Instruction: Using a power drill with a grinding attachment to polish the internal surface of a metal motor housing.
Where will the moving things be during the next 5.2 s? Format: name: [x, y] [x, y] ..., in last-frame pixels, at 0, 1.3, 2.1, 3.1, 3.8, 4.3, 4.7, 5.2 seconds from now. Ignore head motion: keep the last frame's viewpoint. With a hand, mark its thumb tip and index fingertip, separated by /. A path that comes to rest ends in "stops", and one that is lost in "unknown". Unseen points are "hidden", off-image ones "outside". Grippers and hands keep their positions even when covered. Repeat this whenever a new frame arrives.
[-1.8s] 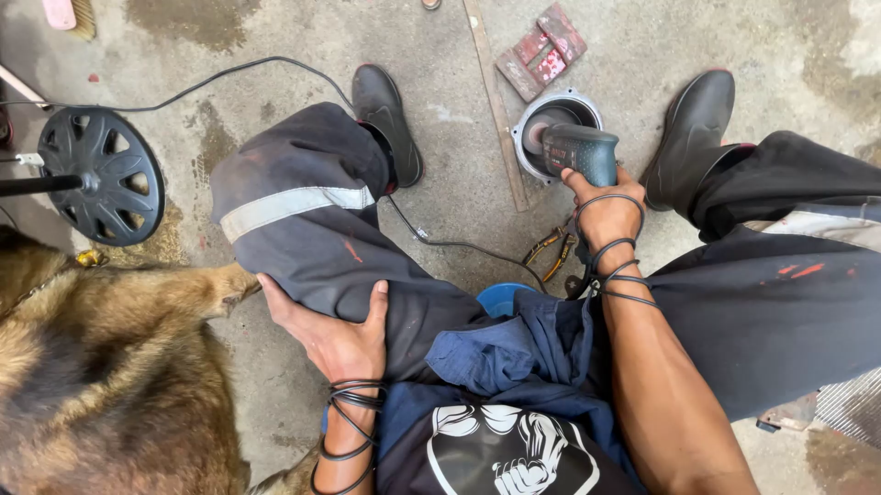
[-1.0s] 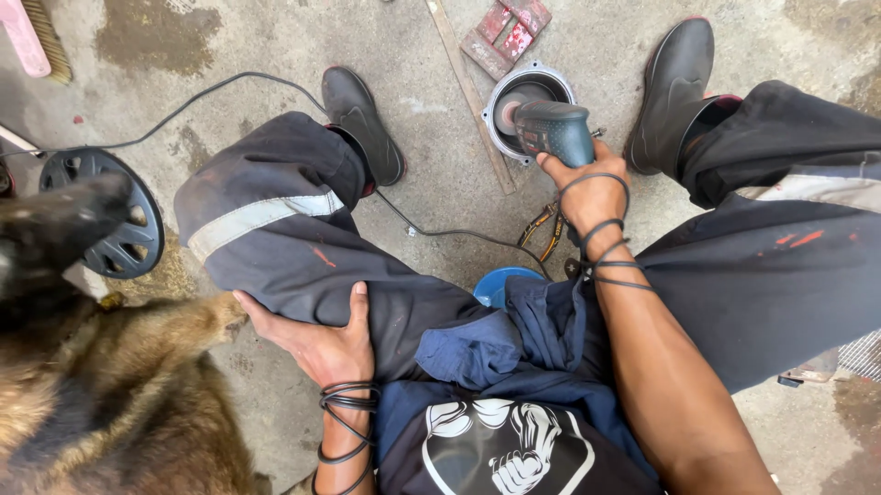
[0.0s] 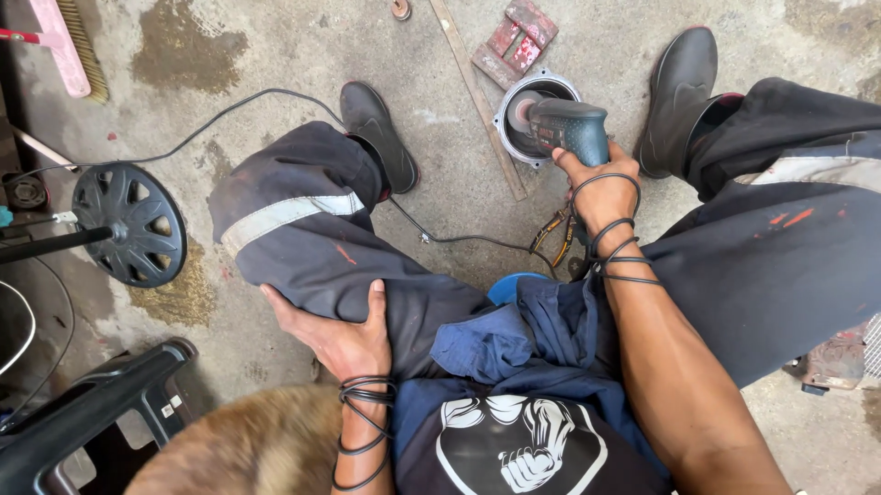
dark teal power drill with grinding wheel: [566, 127] [556, 121] [554, 117] [561, 111] [553, 123] [548, 125] [550, 129] [574, 127]
left hand: [378, 282]/[263, 285] [377, 280]/[262, 281] [375, 281]/[261, 286] [500, 161]/[478, 146] [552, 92]/[553, 140] [569, 120]/[584, 158] [556, 114]/[585, 160] [584, 123]/[610, 162]
right hand: [561, 154]/[586, 151] [551, 152]/[577, 151] [552, 143]/[579, 144] [553, 147]/[591, 138] [547, 153]/[585, 134] [563, 149]/[601, 133] [564, 152]/[602, 132] [606, 153]/[634, 136]

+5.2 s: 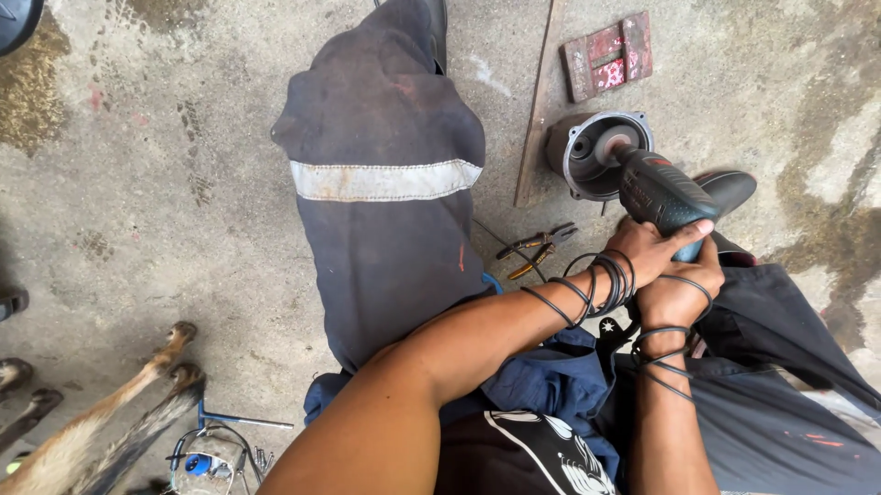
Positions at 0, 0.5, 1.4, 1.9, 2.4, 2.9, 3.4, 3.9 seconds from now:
dark teal power drill with grinding wheel: [659, 193] [645, 186] [664, 203] [653, 194] [649, 195] [668, 207] [635, 193] [638, 192]
left hand: [720, 228]/[670, 248] [683, 218]/[665, 246] [703, 246]/[696, 247] [691, 229]/[678, 248] [690, 228]/[681, 234] [709, 249]/[705, 252] [673, 219]/[669, 225] [668, 217]/[674, 246]
right hand: [660, 230]/[690, 229] [648, 230]/[676, 217] [661, 252]/[686, 237] [661, 245]/[677, 229] [664, 242]/[674, 225] [673, 249]/[693, 242] [651, 236]/[665, 224] [666, 235]/[685, 226]

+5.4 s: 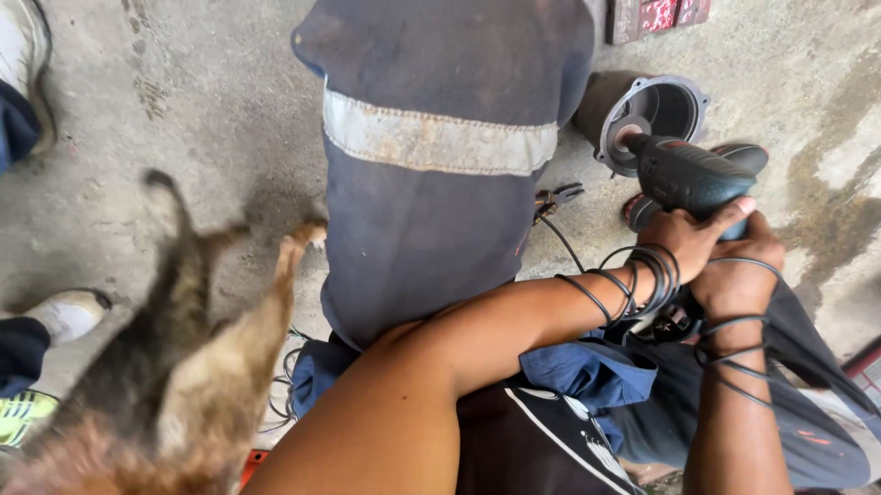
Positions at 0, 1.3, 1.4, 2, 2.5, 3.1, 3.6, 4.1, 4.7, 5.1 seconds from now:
dark teal power drill with grinding wheel: [688, 176] [704, 185] [691, 181] [738, 199] [684, 198] [716, 202] [680, 193] [690, 194] [717, 200] [714, 195]
left hand: [745, 209]/[706, 245] [757, 219]/[703, 260] [748, 210]/[682, 238] [841, 249]/[715, 259] [713, 223]/[653, 234] [723, 227]/[671, 238] [686, 214]/[644, 229] [699, 212]/[650, 223] [731, 221]/[683, 235] [727, 216]/[679, 230]
right hand: [717, 224]/[723, 226] [694, 225]/[727, 219] [713, 209]/[717, 208] [744, 235]/[748, 225] [686, 230]/[696, 218] [730, 249]/[742, 226] [690, 240]/[713, 215] [699, 237]/[721, 214] [717, 245]/[738, 219] [714, 239]/[736, 214]

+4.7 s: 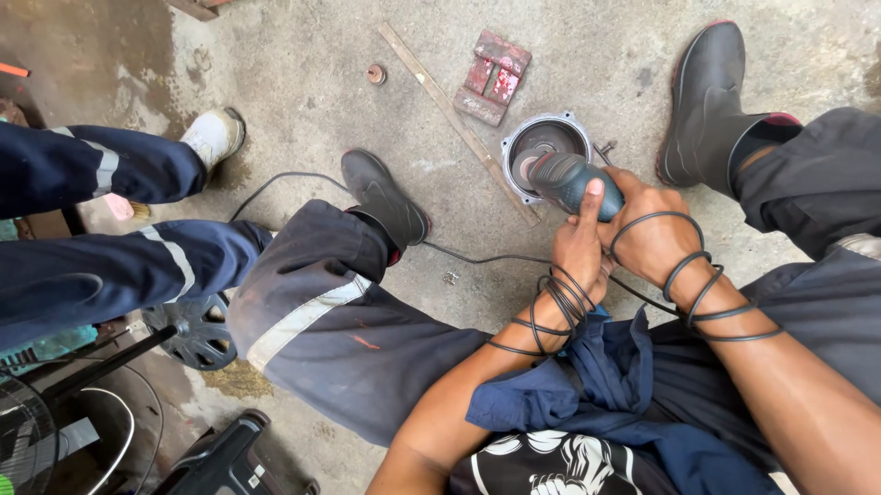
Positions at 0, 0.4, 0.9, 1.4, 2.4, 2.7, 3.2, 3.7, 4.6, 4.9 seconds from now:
dark teal power drill with grinding wheel: [571, 183] [568, 181] [558, 178] [488, 153] [549, 176] [551, 168] stops
left hand: [596, 185]/[607, 210] [593, 183]/[604, 207] [569, 183]/[589, 202] outside [574, 174]/[590, 187] [586, 169]/[596, 182] [596, 169]/[605, 189] [579, 159]/[592, 178] [591, 167]/[601, 187] [594, 166]/[600, 184]
right hand: [587, 217]/[607, 175] [582, 215]/[603, 172] [569, 210]/[590, 174] [564, 218]/[582, 184] [557, 197]/[580, 171] [572, 185]/[585, 164] stops

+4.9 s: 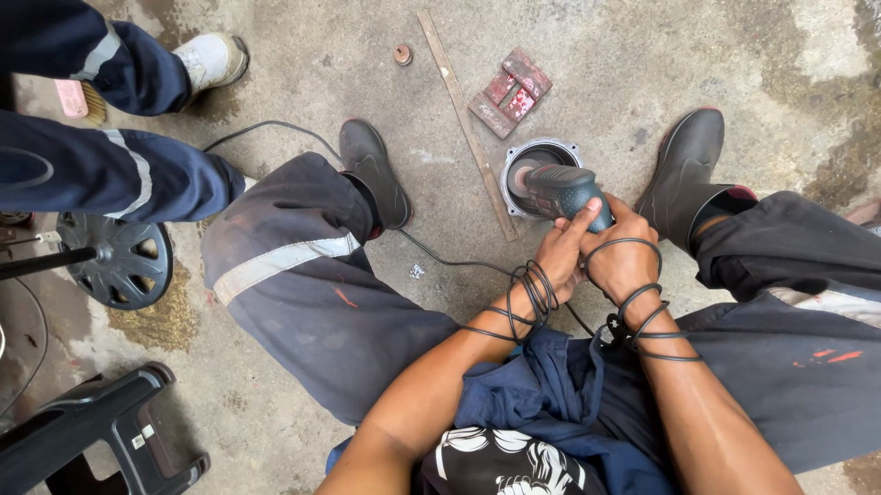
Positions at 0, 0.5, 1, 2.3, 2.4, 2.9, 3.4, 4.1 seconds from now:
dark teal power drill with grinding wheel: [562, 190] [562, 194] [558, 196] [564, 190] [566, 190] [571, 184] [577, 223] [559, 232]
left hand: [599, 204]/[597, 223] [593, 207]/[595, 229] [579, 204]/[583, 224] [588, 203]/[590, 221] [593, 205]/[592, 221] [600, 208]/[598, 217] [564, 173]/[572, 195] [566, 207]/[565, 215]
right hand: [578, 212]/[596, 199] [576, 215]/[596, 203] [568, 209]/[586, 199] [564, 210]/[591, 195] [566, 211]/[594, 197] [569, 211]/[608, 194] [559, 263]/[611, 226] [557, 293]/[597, 239]

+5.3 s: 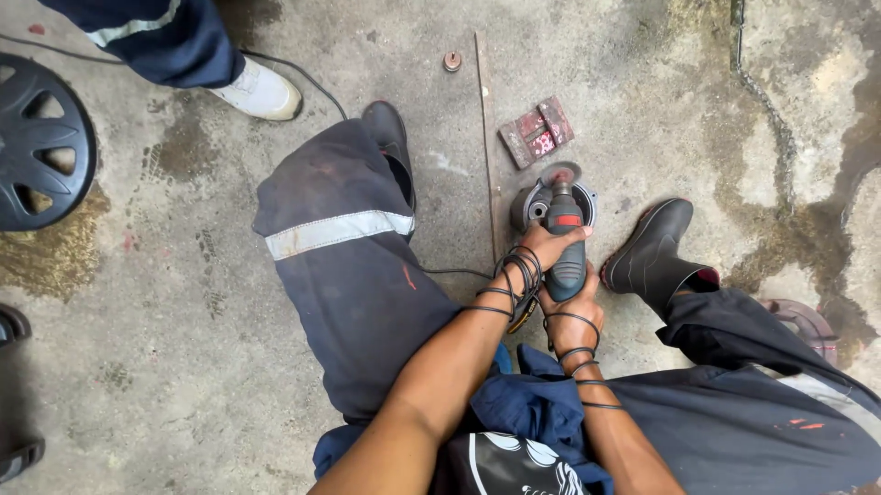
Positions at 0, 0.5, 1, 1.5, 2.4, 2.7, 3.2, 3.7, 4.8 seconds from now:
dark teal power drill with grinding wheel: [564, 241] [563, 238] [562, 242] [564, 243] [561, 243] [567, 244] [571, 244] [573, 243] [574, 269]
left hand: [600, 232]/[561, 225] [594, 230]/[561, 233] [585, 232]/[546, 227] [585, 231]/[546, 226] [581, 230]/[541, 231] [587, 231]/[545, 234] [592, 225]/[558, 226] [587, 229]/[553, 230] [581, 244]/[548, 257]
right hand: [539, 283]/[584, 265] [540, 283]/[585, 263] [540, 287]/[583, 262] [544, 289]/[586, 265] [545, 293]/[584, 265] [553, 290]/[597, 266] [549, 276]/[597, 259] [555, 282]/[601, 264] [562, 305]/[604, 288]

